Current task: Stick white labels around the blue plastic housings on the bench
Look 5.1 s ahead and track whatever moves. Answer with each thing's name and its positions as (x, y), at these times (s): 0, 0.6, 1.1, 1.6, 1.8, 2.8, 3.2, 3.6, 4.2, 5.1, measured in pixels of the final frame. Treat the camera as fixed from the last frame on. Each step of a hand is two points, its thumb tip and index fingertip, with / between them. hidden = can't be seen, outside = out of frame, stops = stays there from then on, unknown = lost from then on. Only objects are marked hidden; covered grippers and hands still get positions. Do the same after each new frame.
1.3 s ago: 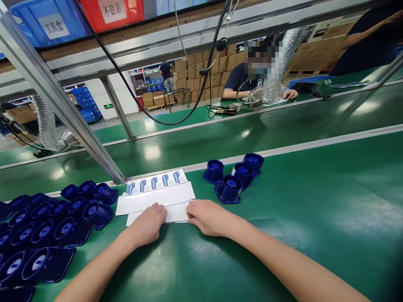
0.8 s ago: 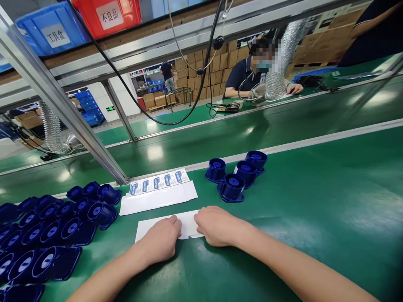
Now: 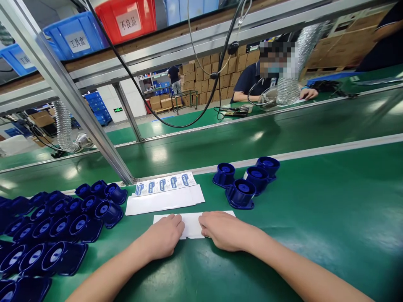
white label backing sheet: (193, 225) (193, 224) (189, 224) (191, 222) (191, 223) (204, 227) (209, 228) (167, 207) (160, 197) (183, 220)
blue plastic housing: (116, 194) (116, 194) (116, 194) (116, 194) (116, 194) (116, 194) (116, 194) (116, 194) (110, 186) (131, 188)
white and blue printed label: hidden hidden hidden hidden hidden (165, 245) (168, 254) (171, 259) (184, 211) (195, 173)
left hand: (170, 238)/(179, 238) (163, 232)/(167, 239) (160, 230)/(160, 235) (157, 228)/(160, 229) (159, 228)/(161, 230) (174, 242)/(167, 235) (171, 241)/(165, 234) (136, 201)/(137, 202) (117, 187)/(114, 176) (133, 189)/(130, 178)
right hand: (205, 231)/(209, 237) (209, 230)/(211, 235) (207, 229)/(211, 235) (208, 228)/(210, 232) (207, 228)/(209, 229) (182, 260)/(171, 254) (181, 269)/(174, 267) (180, 271)/(175, 274) (190, 213)/(184, 206) (196, 220)/(198, 180)

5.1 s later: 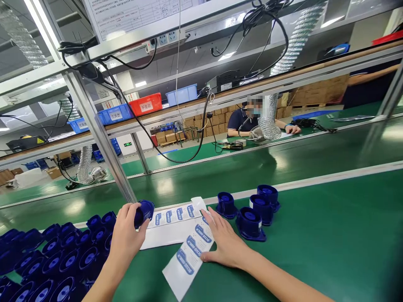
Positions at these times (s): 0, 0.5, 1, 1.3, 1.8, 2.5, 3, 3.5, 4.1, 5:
white label backing sheet: (190, 256) (180, 254) (178, 247) (178, 245) (179, 240) (176, 235) stops
blue plastic housing: (142, 215) (178, 244) (225, 283) (225, 283) (225, 283) (225, 283) (225, 283) (214, 278) (202, 271) (201, 271)
white and blue printed label: (198, 204) (190, 208) (191, 210) (191, 210) (194, 210) (196, 207) (195, 207) (208, 209) (198, 222) (193, 226)
right hand: (204, 256)/(202, 211) (196, 256)/(193, 216) (196, 257)/(194, 216) (196, 257)/(194, 215) (198, 258)/(194, 217) (198, 248)/(199, 211) (198, 244)/(198, 211) (197, 236)/(207, 209) (203, 255)/(204, 226) (195, 267)/(196, 230)

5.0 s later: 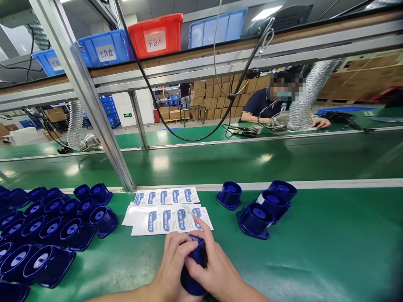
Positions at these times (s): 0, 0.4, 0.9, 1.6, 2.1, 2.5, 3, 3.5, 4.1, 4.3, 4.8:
blue plastic housing: (194, 265) (194, 262) (184, 249) (179, 243) (179, 248) stops
white and blue printed label: (190, 212) (196, 208) (218, 223) (203, 244) (201, 250) (202, 251) (197, 259) stops
left hand: (202, 279)/(198, 246) (200, 284)/(195, 243) (191, 268)/(179, 227) (184, 257)/(176, 222) (182, 267)/(180, 225) (182, 273)/(182, 229) (188, 268)/(182, 229) stops
right hand: (186, 256)/(192, 216) (190, 276)/(198, 214) (209, 245)/(213, 223) (213, 245)/(219, 254) (209, 244)/(216, 256) (210, 241)/(219, 257) (202, 248)/(213, 265) stops

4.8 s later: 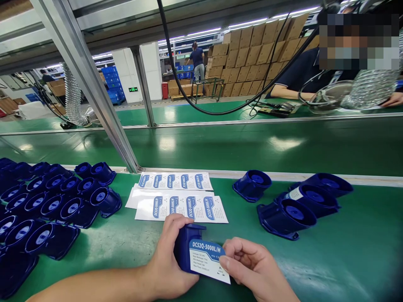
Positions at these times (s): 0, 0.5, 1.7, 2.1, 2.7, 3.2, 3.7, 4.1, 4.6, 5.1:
blue plastic housing: (190, 248) (190, 248) (189, 248) (190, 249) (190, 249) (189, 248) (189, 249) (190, 249) (193, 254) (205, 259)
left hand: (195, 265)/(195, 224) (196, 265)/(195, 224) (196, 264)/(195, 223) (196, 264)/(195, 224) (195, 265)/(195, 224) (195, 265)/(195, 224) (195, 265)/(195, 224) (198, 264)/(196, 226) (202, 269)/(200, 232) (202, 272)/(209, 238)
right hand: (217, 252)/(228, 267) (217, 253)/(228, 268) (217, 253)/(228, 268) (218, 254)/(228, 268) (217, 253)/(228, 268) (214, 258)/(228, 268) (213, 257)/(228, 268) (212, 252)/(227, 268) (215, 241)/(210, 218) (200, 275)/(200, 227)

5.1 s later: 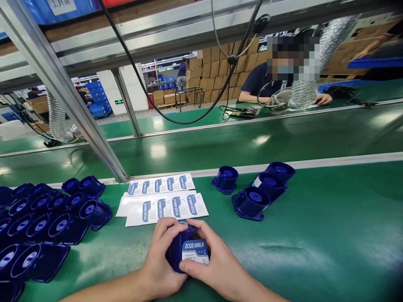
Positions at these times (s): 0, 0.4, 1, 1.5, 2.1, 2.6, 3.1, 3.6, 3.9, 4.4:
blue plastic housing: (188, 249) (189, 250) (182, 224) (181, 237) (184, 239) (184, 244) (184, 246) (187, 250) stops
white and blue printed label: (195, 253) (197, 257) (189, 223) (186, 236) (188, 239) (189, 245) (190, 248) (193, 253) (194, 261) (192, 256)
left hand: (187, 261)/(188, 229) (191, 258)/(190, 230) (187, 240)/(163, 209) (182, 249)/(172, 215) (184, 252)/(178, 225) (187, 255)/(179, 237) (189, 261)/(182, 238) (191, 256)/(187, 237) (190, 245)/(191, 236) (180, 231)/(182, 224)
right hand: (184, 264)/(184, 223) (183, 254)/(186, 229) (180, 261)/(180, 219) (200, 258)/(187, 221) (188, 257)/(188, 225) (190, 260)/(195, 238) (192, 265)/(199, 241) (193, 257)/(202, 248) (193, 247)/(201, 252) (189, 274)/(193, 248)

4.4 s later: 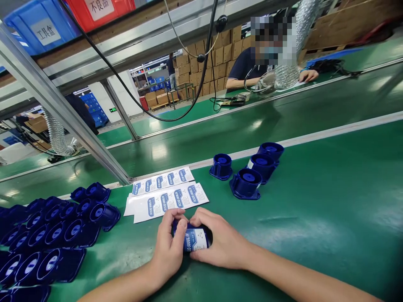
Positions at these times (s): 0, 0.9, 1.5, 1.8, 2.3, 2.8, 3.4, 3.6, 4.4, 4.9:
blue plastic housing: (191, 237) (189, 240) (191, 242) (194, 247) (195, 247) (194, 223) (189, 231) (189, 232) (187, 227) (185, 228)
white and blue printed label: (196, 239) (193, 246) (195, 243) (200, 255) (201, 254) (199, 228) (191, 242) (189, 244) (188, 237) (186, 242)
left hand: (183, 219)/(184, 214) (179, 222)/(180, 210) (177, 226)/(183, 214) (180, 230)/(184, 216) (185, 235)/(182, 216) (169, 234)/(171, 202) (181, 234)/(182, 226) (185, 229)/(181, 225) (201, 254)/(169, 201) (182, 225)/(174, 208)
right hand: (196, 256)/(196, 232) (189, 260)/(180, 231) (186, 261)/(181, 238) (182, 246)/(183, 240) (202, 250)/(191, 228) (201, 218)/(183, 213) (201, 242)/(192, 221) (198, 234)/(192, 220) (194, 223)/(189, 211) (190, 230)/(189, 212)

